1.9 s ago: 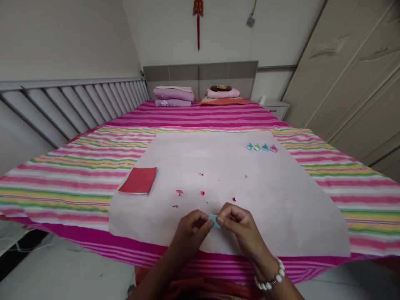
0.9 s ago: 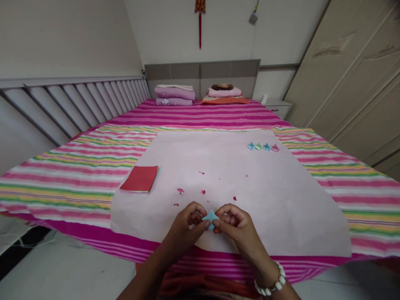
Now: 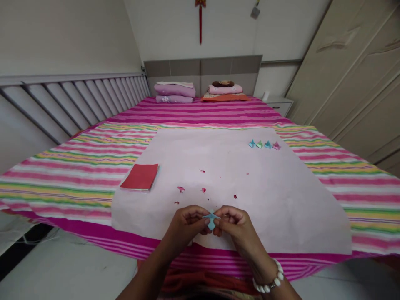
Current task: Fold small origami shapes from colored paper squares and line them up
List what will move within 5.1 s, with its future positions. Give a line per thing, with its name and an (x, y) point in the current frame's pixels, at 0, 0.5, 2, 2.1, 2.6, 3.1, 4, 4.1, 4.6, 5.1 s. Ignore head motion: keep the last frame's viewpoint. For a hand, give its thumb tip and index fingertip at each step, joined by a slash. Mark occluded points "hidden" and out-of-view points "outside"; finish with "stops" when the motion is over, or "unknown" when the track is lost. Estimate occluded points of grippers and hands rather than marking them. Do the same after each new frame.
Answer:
light blue origami piece: (211, 220) (212, 213) (210, 216) (209, 216) (213, 221) (212, 217) (218, 206) (219, 200) (216, 206) (212, 203)
left hand: (213, 219)/(211, 218) (213, 219)/(208, 221) (212, 219)/(212, 217) (211, 218)/(212, 218) (213, 219)/(209, 227) (211, 209)/(204, 223) (213, 206)/(212, 206) (213, 205)/(211, 205) (212, 205)/(214, 203) (213, 202)/(215, 197)
right hand: (213, 219)/(214, 219) (214, 220)/(216, 219) (215, 217)/(219, 206) (214, 216)/(215, 205) (215, 213)/(217, 222) (213, 208)/(220, 222) (220, 194)/(218, 204) (219, 196)/(217, 195) (217, 197)/(211, 193) (216, 201)/(214, 202)

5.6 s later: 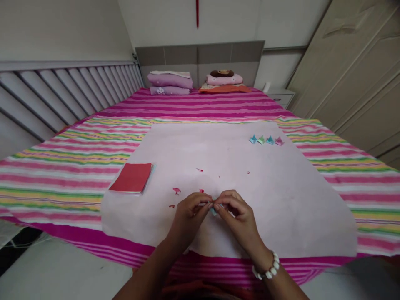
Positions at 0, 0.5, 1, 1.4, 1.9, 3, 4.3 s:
light blue origami piece: (214, 208) (216, 195) (216, 187) (215, 190) (215, 188) (216, 190) (244, 139)
left hand: (211, 205)/(215, 204) (213, 194)/(213, 192) (211, 187)/(211, 186) (212, 192)/(215, 189) (211, 194)/(215, 188) (210, 192)/(215, 190) (206, 208)/(212, 205)
right hand: (215, 205)/(214, 205) (220, 195)/(220, 198) (224, 188)/(220, 188) (222, 189)/(218, 192) (220, 194)/(220, 195) (221, 194)/(216, 198) (243, 140)/(243, 140)

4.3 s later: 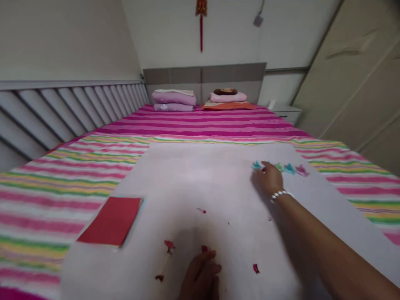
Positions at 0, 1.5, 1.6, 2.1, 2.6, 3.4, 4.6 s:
red paper square: (112, 221) (114, 219) (114, 219) (88, 215) (137, 235) outside outside
left hand: (210, 273)/(219, 268) (130, 234)/(122, 222) (128, 232)/(121, 222) (74, 228)/(83, 232) (111, 241)/(117, 235) outside/(180, 256) outside
right hand: (255, 167)/(254, 166) (225, 237)/(228, 221) (225, 237)/(227, 221) (225, 236)/(226, 221) (225, 245)/(223, 236) outside outside/(246, 281)

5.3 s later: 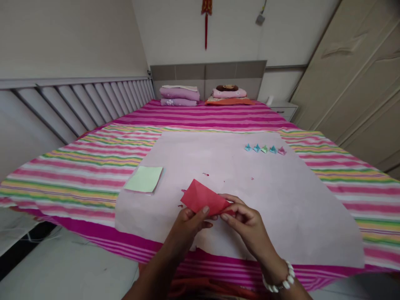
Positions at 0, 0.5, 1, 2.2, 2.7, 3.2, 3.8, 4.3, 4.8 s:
red paper square: (204, 199) (211, 199) (208, 197) (215, 207) (220, 217) (217, 218) stops
left hand: (211, 207)/(216, 207) (212, 209)/(204, 195) (210, 212)/(208, 216) (211, 215)/(205, 200) (214, 224)/(209, 206) (207, 218)/(203, 217) (204, 216)/(206, 210) (207, 214)/(204, 219) (209, 218)/(208, 220)
right hand: (222, 214)/(223, 218) (219, 210)/(222, 217) (220, 211)/(226, 221) (218, 215)/(218, 212) (224, 208)/(221, 206) (225, 208)/(226, 199) (224, 210)/(221, 205) (217, 219)/(216, 205) (211, 217)/(214, 221)

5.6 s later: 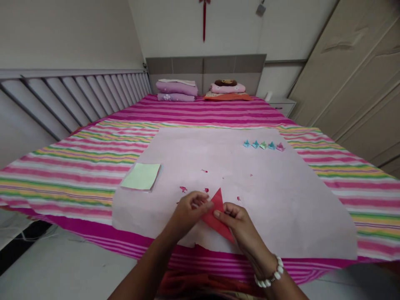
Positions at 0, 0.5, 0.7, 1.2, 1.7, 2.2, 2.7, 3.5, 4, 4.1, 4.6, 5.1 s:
red paper square: (217, 214) (217, 209) (205, 197) (203, 197) (199, 206) (209, 222) (211, 220) (209, 218) (209, 219) (209, 218) (210, 215) (214, 216)
left hand: (211, 201)/(209, 201) (208, 206)/(202, 221) (201, 202)/(197, 217) (197, 201)/(193, 216) (195, 202)/(192, 220) (203, 216)/(201, 233) (204, 214)/(203, 230) (212, 211)/(213, 203) (206, 216)/(211, 204) (205, 220)/(209, 203) (208, 209)/(206, 196) (205, 204)/(201, 213)
right hand: (213, 211)/(216, 217) (216, 206)/(217, 211) (210, 210)/(211, 213) (212, 213)/(215, 221) (225, 198)/(217, 204) (213, 196)/(215, 210) (212, 208)/(211, 204) (213, 211)/(205, 206) (219, 213)/(212, 212) (219, 215)/(213, 213) (211, 210)/(213, 218) (215, 208)/(219, 213)

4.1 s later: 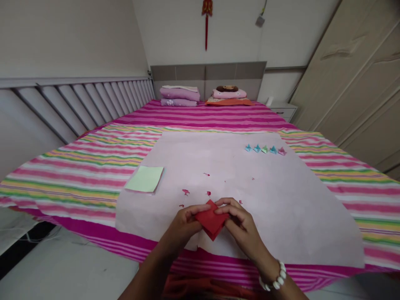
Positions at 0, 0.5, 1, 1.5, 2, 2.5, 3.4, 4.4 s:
red paper square: (212, 220) (213, 218) (217, 218) (220, 204) (219, 209) (217, 214) (218, 211) (216, 213)
left hand: (208, 222)/(211, 205) (211, 211)/(208, 198) (207, 206)/(204, 215) (213, 215)/(208, 222) (210, 215)/(204, 200) (213, 217)/(215, 212) (210, 215)/(213, 214) (213, 216)/(219, 206)
right hand: (222, 217)/(216, 215) (214, 212)/(216, 220) (217, 211)/(221, 216) (221, 208)/(221, 204) (217, 215)/(218, 218) (214, 219)/(215, 223) (219, 215)/(221, 193) (219, 217)/(218, 198)

